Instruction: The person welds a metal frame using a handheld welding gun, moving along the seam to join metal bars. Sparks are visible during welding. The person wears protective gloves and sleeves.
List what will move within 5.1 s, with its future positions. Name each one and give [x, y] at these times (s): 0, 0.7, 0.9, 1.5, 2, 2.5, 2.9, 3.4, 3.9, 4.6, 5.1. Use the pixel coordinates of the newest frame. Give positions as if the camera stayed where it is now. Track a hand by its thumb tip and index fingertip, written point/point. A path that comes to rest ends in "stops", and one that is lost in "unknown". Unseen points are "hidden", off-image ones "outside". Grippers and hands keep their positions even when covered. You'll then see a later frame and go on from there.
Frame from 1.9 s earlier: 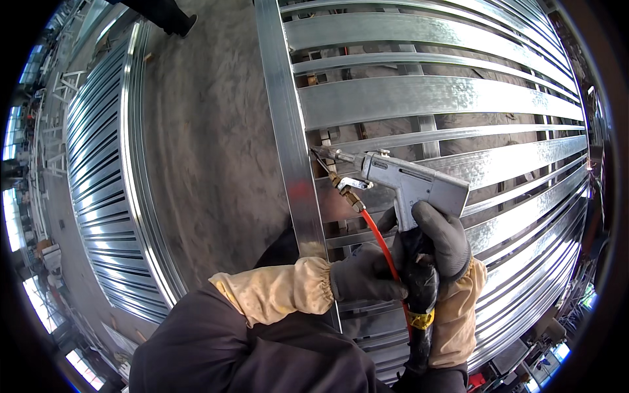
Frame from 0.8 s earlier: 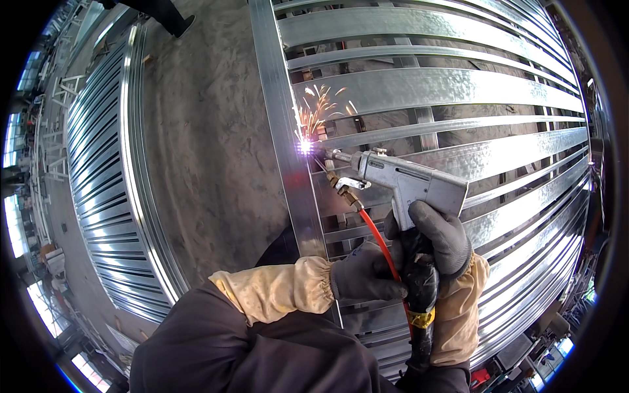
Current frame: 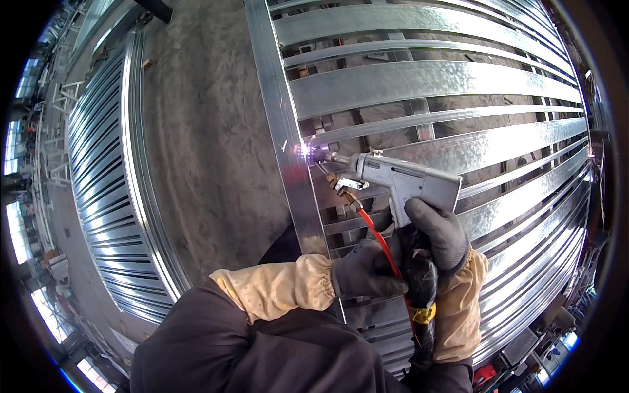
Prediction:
silver handheld welding gun with cable: [405, 183] [408, 198] [406, 198] [410, 209] [410, 214] [411, 217] [412, 220] [412, 224] [412, 225] [413, 229] [413, 223]
left hand: [401, 293]/[421, 269] [400, 304]/[418, 281] [398, 303]/[416, 282] [403, 312]/[420, 293] [406, 313]/[423, 296] [406, 315]/[415, 300] [406, 318]/[418, 302] [406, 320]/[416, 304] [405, 320]/[418, 302] [404, 321]/[422, 293] [405, 315]/[421, 288]
right hand: [413, 203]/[392, 211] [414, 220]/[394, 220] [412, 223]/[394, 220] [414, 235]/[396, 230] [415, 238]/[396, 233] [416, 242]/[398, 238] [416, 244]/[399, 241] [417, 247]/[399, 243] [418, 248]/[400, 237] [419, 249]/[401, 246] [418, 248]/[402, 241]

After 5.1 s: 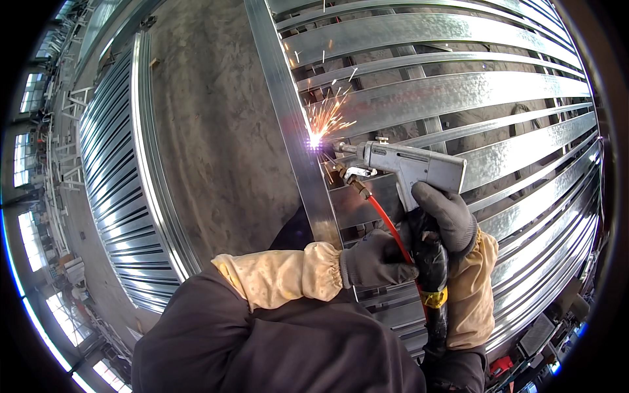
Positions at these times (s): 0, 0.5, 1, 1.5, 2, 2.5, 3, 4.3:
silver handheld welding gun with cable: [413, 167] [416, 184] [415, 184] [417, 187] [418, 193] [419, 207] [420, 216] [421, 222]
left hand: [413, 277]/[430, 247] [414, 287]/[426, 270] [411, 288]/[426, 263] [411, 291]/[427, 267] [416, 294]/[432, 270] [416, 302]/[430, 280] [412, 309]/[424, 290] [411, 311]/[423, 296]
right hand: [419, 188]/[402, 185] [423, 201]/[405, 207] [422, 203]/[403, 205] [423, 207]/[405, 210] [422, 215]/[406, 211] [421, 229]/[405, 227] [423, 239]/[407, 239] [426, 250]/[410, 241]

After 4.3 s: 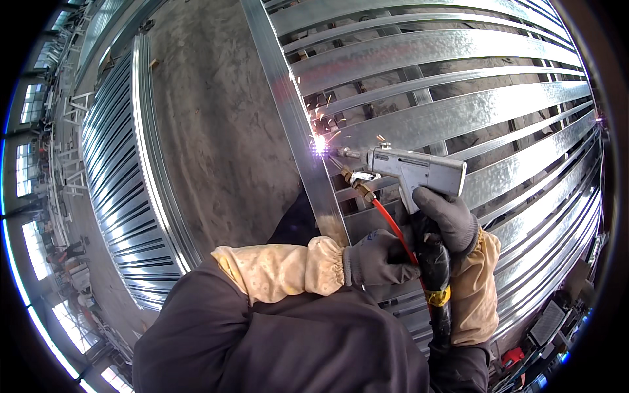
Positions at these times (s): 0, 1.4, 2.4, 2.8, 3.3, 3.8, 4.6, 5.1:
silver handheld welding gun with cable: [414, 171] [419, 186] [423, 191] [423, 197] [423, 199] [425, 200] [427, 201] [433, 200]
left hand: [414, 276]/[426, 260] [422, 281]/[430, 268] [426, 282]/[429, 274] [424, 286]/[432, 274] [418, 289]/[433, 269] [423, 289]/[437, 271] [425, 288]/[439, 268] [429, 286]/[445, 264]
right hand: [420, 193]/[404, 189] [426, 207]/[408, 205] [427, 210]/[415, 208] [428, 219]/[412, 213] [427, 224]/[413, 217] [429, 223]/[416, 220] [432, 222]/[420, 222] [437, 224]/[423, 220]

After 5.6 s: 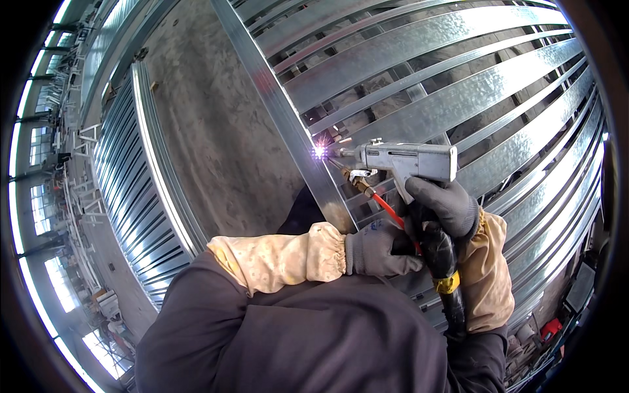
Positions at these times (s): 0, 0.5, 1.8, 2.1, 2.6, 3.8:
silver handheld welding gun with cable: [406, 162] [410, 159] [419, 150] [420, 144] [421, 150] [419, 153]
left hand: [419, 269]/[435, 249] [425, 268]/[421, 258] [432, 258]/[421, 252] [405, 217]/[397, 220] [293, 112]/[289, 107] [297, 112]/[283, 108]
right hand: [410, 182]/[399, 187] [416, 179]/[401, 180] [426, 165]/[412, 167] [427, 160]/[415, 171] [433, 162]/[420, 171] [433, 158]/[414, 162]

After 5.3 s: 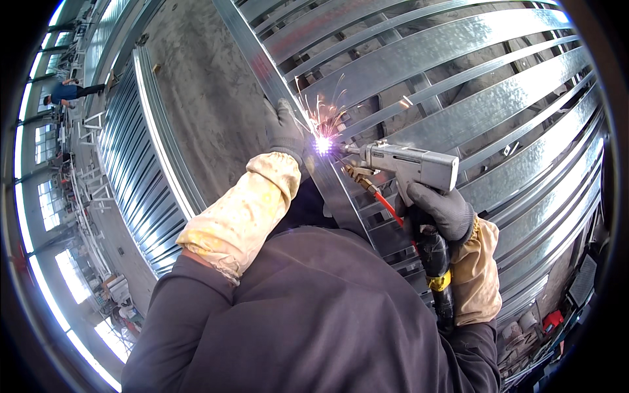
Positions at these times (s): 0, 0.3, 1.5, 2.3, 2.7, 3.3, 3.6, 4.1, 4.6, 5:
silver handheld welding gun with cable: [408, 167] [409, 167] [414, 174] [414, 173] [414, 172] [414, 179] [415, 180] [415, 183] [412, 191] [411, 199]
left hand: [280, 98]/[282, 94] [279, 98]/[281, 94] [279, 88]/[271, 82] [277, 86]/[265, 81] [276, 82]/[266, 79] [275, 83]/[265, 80] [276, 82]/[267, 78] [275, 81]/[266, 77] [275, 83]/[271, 79] [272, 83]/[272, 82]
right hand: [413, 185]/[399, 184] [413, 184]/[400, 182] [419, 191]/[404, 184] [419, 188]/[404, 183] [422, 185]/[405, 180] [423, 192]/[407, 184] [423, 192]/[407, 187] [420, 196]/[405, 186] [419, 205]/[406, 197] [416, 214]/[403, 202]

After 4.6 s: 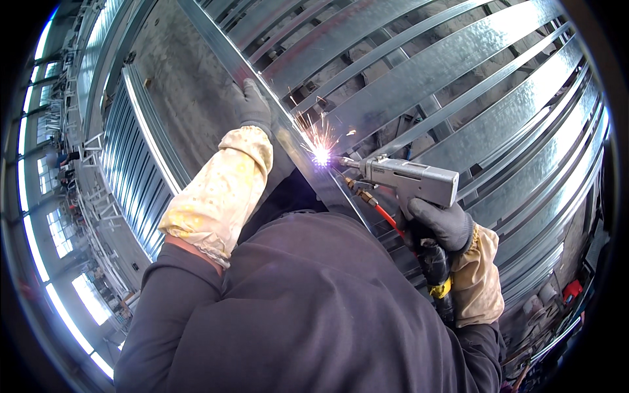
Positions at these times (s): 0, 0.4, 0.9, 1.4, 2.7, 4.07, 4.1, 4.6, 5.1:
silver handheld welding gun with cable: [409, 181] [408, 190] [415, 195] [418, 204] [418, 218] outside outside outside outside
left hand: [245, 80]/[243, 77] [243, 81]/[244, 80] [248, 79]/[247, 78] [251, 78]/[250, 77] [249, 79]/[242, 82] [270, 75]/[255, 78] [270, 74]/[255, 77] [268, 58]/[260, 62] [323, 133]/[307, 126]
right hand: [413, 201]/[399, 190] [412, 211]/[397, 195] [419, 217]/[404, 201] [420, 223]/[407, 212] [417, 240]/[407, 222] outside outside outside outside

